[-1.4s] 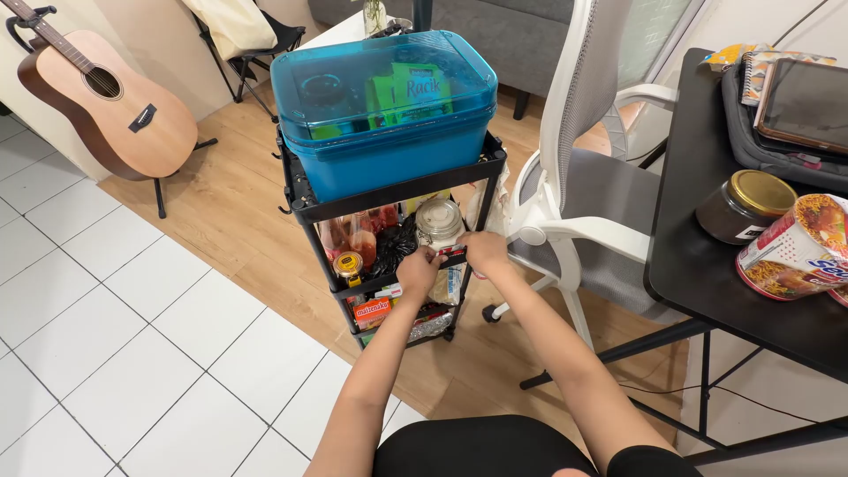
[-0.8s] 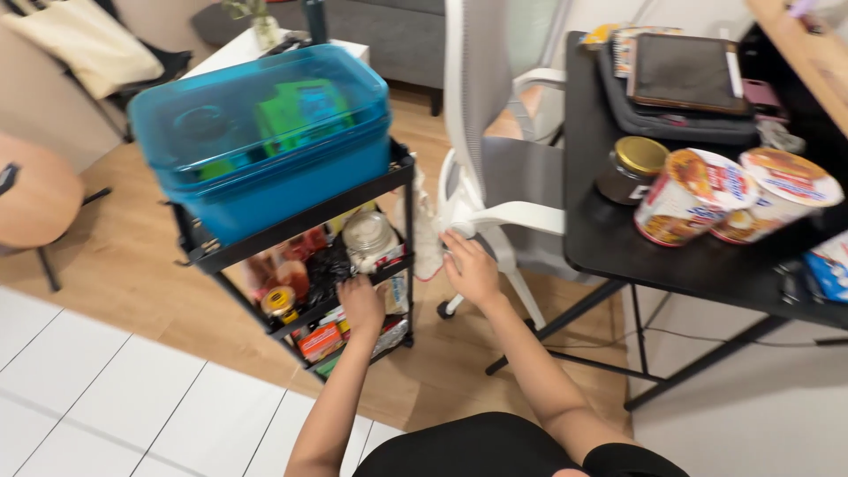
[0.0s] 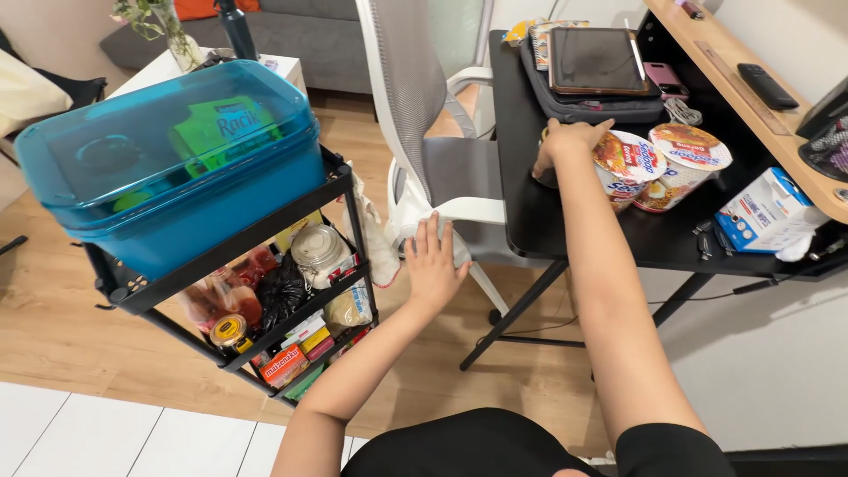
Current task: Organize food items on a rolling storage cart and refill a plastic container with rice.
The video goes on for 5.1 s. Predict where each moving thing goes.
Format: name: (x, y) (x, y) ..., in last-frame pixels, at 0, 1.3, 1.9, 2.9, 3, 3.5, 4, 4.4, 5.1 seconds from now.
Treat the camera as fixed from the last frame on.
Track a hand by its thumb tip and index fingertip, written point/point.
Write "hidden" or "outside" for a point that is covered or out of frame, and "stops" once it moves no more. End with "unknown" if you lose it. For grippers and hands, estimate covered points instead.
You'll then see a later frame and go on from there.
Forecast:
dark jar with gold lid: (554, 159) (270, 263) (251, 259) (246, 272) stops
clear bag of pale grains: (350, 307) (350, 307) (350, 307) (350, 307) (342, 305) (360, 310) (358, 298) (358, 298) (367, 296)
left hand: (468, 264)/(447, 222) (305, 295)/(281, 281) (306, 284)/(267, 276) (305, 320)/(284, 302) (312, 330)/(291, 311) (346, 361)/(327, 333) (348, 356)/(329, 329) (348, 357)/(327, 331) (379, 307)/(362, 295)
right hand: (535, 179)/(556, 128) (276, 277)/(257, 235) (270, 274)/(271, 226) (332, 275)/(333, 267) (352, 283)/(353, 277) (371, 311)/(371, 318) (364, 292)/(365, 281) (371, 288)/(376, 295) (375, 295)/(381, 298)

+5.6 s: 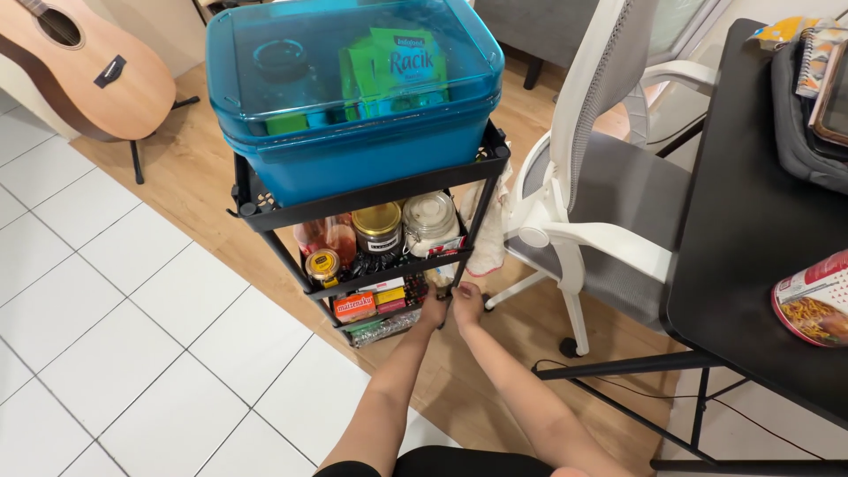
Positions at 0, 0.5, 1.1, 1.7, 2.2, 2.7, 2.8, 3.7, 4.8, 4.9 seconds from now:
black stand-up pouch: hidden hidden hidden hidden hidden (326, 263) (323, 269) (373, 347) (464, 306) (470, 311)
left hand: (456, 287)/(433, 267) (441, 301)/(427, 280) (320, 281)/(326, 280) (350, 240)/(364, 235) (358, 228)/(366, 225) (325, 256)/(328, 264) (313, 262)/(317, 270) (365, 335)/(364, 344) (437, 292)/(430, 275) (435, 287)/(426, 272)
right hand: (454, 286)/(461, 282) (415, 274)/(414, 272) (408, 259)/(411, 236) (422, 263)/(429, 228) (425, 252)/(427, 230) (433, 256)/(434, 255) (435, 252)/(436, 256) (381, 375)/(378, 318) (454, 335)/(473, 302) (460, 336)/(476, 305)

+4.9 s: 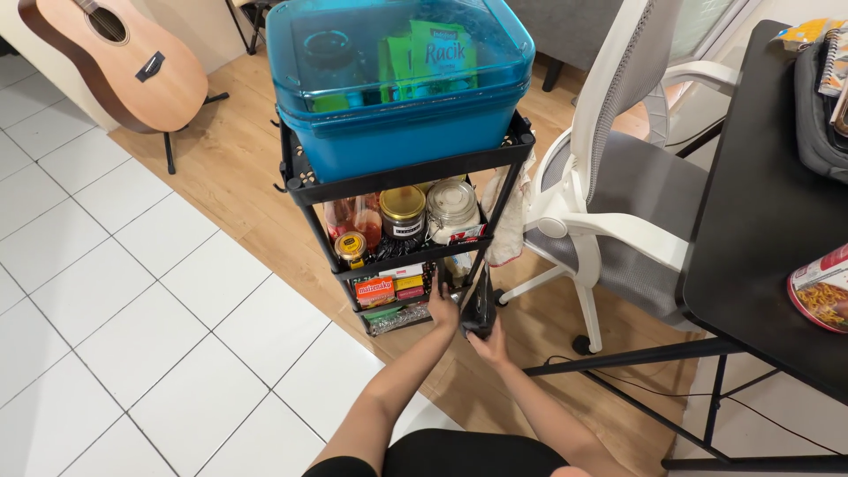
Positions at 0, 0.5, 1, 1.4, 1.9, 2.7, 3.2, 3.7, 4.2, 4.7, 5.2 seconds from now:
black stand-up pouch: (478, 305) (481, 304) (485, 306) (498, 313) (499, 293) (477, 289) (468, 291) (454, 302) (457, 282) (460, 271) (458, 274)
left hand: (445, 280)/(437, 265) (442, 261)/(433, 248) (452, 269)/(432, 268) (447, 256)/(445, 258) (460, 261)/(439, 271) (469, 333)/(456, 303) (462, 336)/(442, 304) (441, 318)/(427, 297) (416, 285)/(400, 264) (409, 268)/(400, 265) (403, 269)/(396, 271)
right hand: (468, 329)/(485, 300) (471, 335)/(482, 311) (471, 335)/(485, 312) (483, 342)/(498, 321) (485, 332)/(492, 311) (485, 321)/(476, 304) (467, 325)/(467, 299) (455, 313)/(471, 297) (450, 290)/(464, 279) (448, 276)/(473, 271) (447, 291)/(463, 282)

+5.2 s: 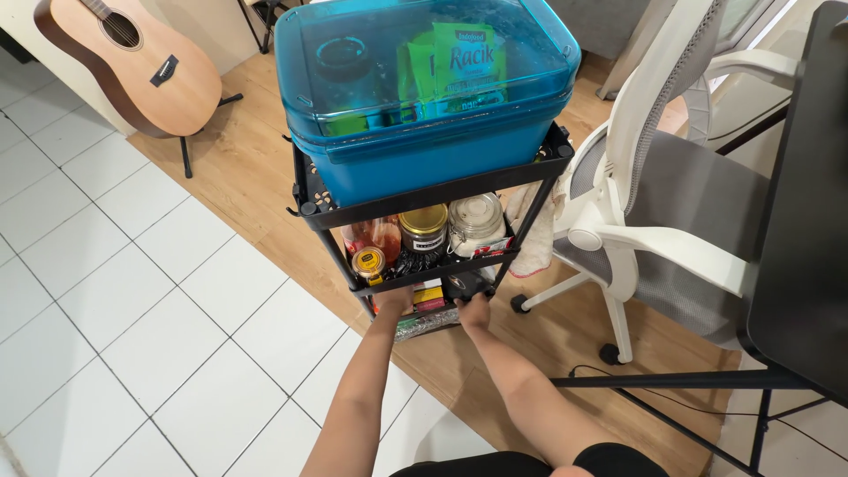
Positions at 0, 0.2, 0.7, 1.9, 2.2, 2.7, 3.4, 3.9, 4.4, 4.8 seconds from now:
black rolling storage cart: (429, 238) (429, 238) (429, 238) (422, 241) (421, 243) (422, 234) (422, 237) (429, 233) (427, 221) (429, 214)
left hand: (409, 278)/(401, 280) (414, 277)/(409, 272) (419, 280)/(412, 272) (385, 307)/(365, 299) (372, 305)/(368, 294) (345, 220)/(343, 211) (366, 246)/(357, 237) (399, 263)/(387, 250) (403, 256)/(387, 243) (404, 254)/(387, 241)
right hand: (455, 299)/(472, 290) (464, 294)/(473, 293) (483, 277)/(488, 284) (501, 239)/(502, 237) (445, 297)/(458, 274) (378, 303)/(407, 276) (437, 295)/(452, 272) (475, 261)/(480, 245) (480, 249)/(481, 232) (481, 243)/(482, 226)

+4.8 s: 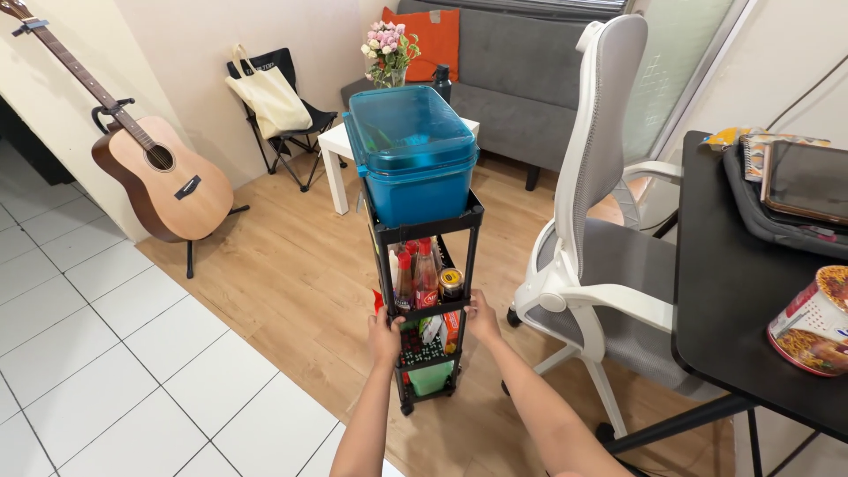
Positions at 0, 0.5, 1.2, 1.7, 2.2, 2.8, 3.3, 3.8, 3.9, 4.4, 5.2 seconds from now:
instant noodle cup: (812, 323) (812, 323) (812, 323) (844, 336) (759, 313) (472, 314) (425, 340) (418, 329) (419, 330) (419, 332) (412, 336)
left hand: (402, 314)/(387, 303) (421, 321)/(391, 307) (723, 383)/(679, 329) (826, 390)/outside (748, 407)/(753, 331) (487, 357)/(468, 327) (442, 374)/(424, 344) (438, 357)/(414, 324) (440, 355)/(414, 324) (440, 349)/(414, 327) (508, 343)/(502, 320)
right hand: (470, 305)/(469, 289) (473, 329)/(488, 301) (789, 398)/outside (815, 347)/outside (717, 315)/(811, 341) (462, 338)/(493, 326) (423, 360)/(439, 333) (417, 340)/(427, 323) (417, 340)/(428, 325) (430, 349)/(426, 327) (501, 338)/(505, 313)

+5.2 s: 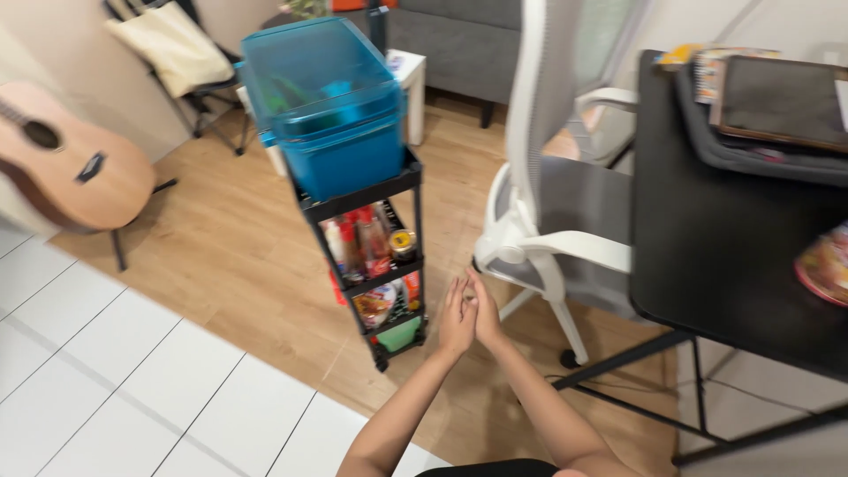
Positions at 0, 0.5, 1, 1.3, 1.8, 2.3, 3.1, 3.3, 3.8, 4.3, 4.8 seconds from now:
black rolling storage cart: (371, 245) (371, 245) (371, 245) (371, 245) (371, 245) (371, 245) (371, 245) (371, 245) (371, 245) (395, 224) (391, 232)
instant noodle cup: (825, 265) (825, 265) (825, 265) outside outside (685, 206) (417, 294) (411, 296) (405, 280) stops
left hand: (473, 300)/(465, 278) (708, 343)/(714, 291) outside outside outside (674, 286)/(685, 239) (424, 322)/(416, 310) (420, 322)/(410, 308) (414, 291)/(390, 265) (390, 288)/(356, 283) (395, 257)/(341, 273)
right hand: (466, 295)/(467, 269) (683, 307)/(719, 279) outside outside outside (658, 248)/(724, 236) (420, 316)/(434, 296) (415, 316)/(429, 295) (397, 286)/(407, 265) (438, 253)/(446, 240) (433, 267)/(436, 255)

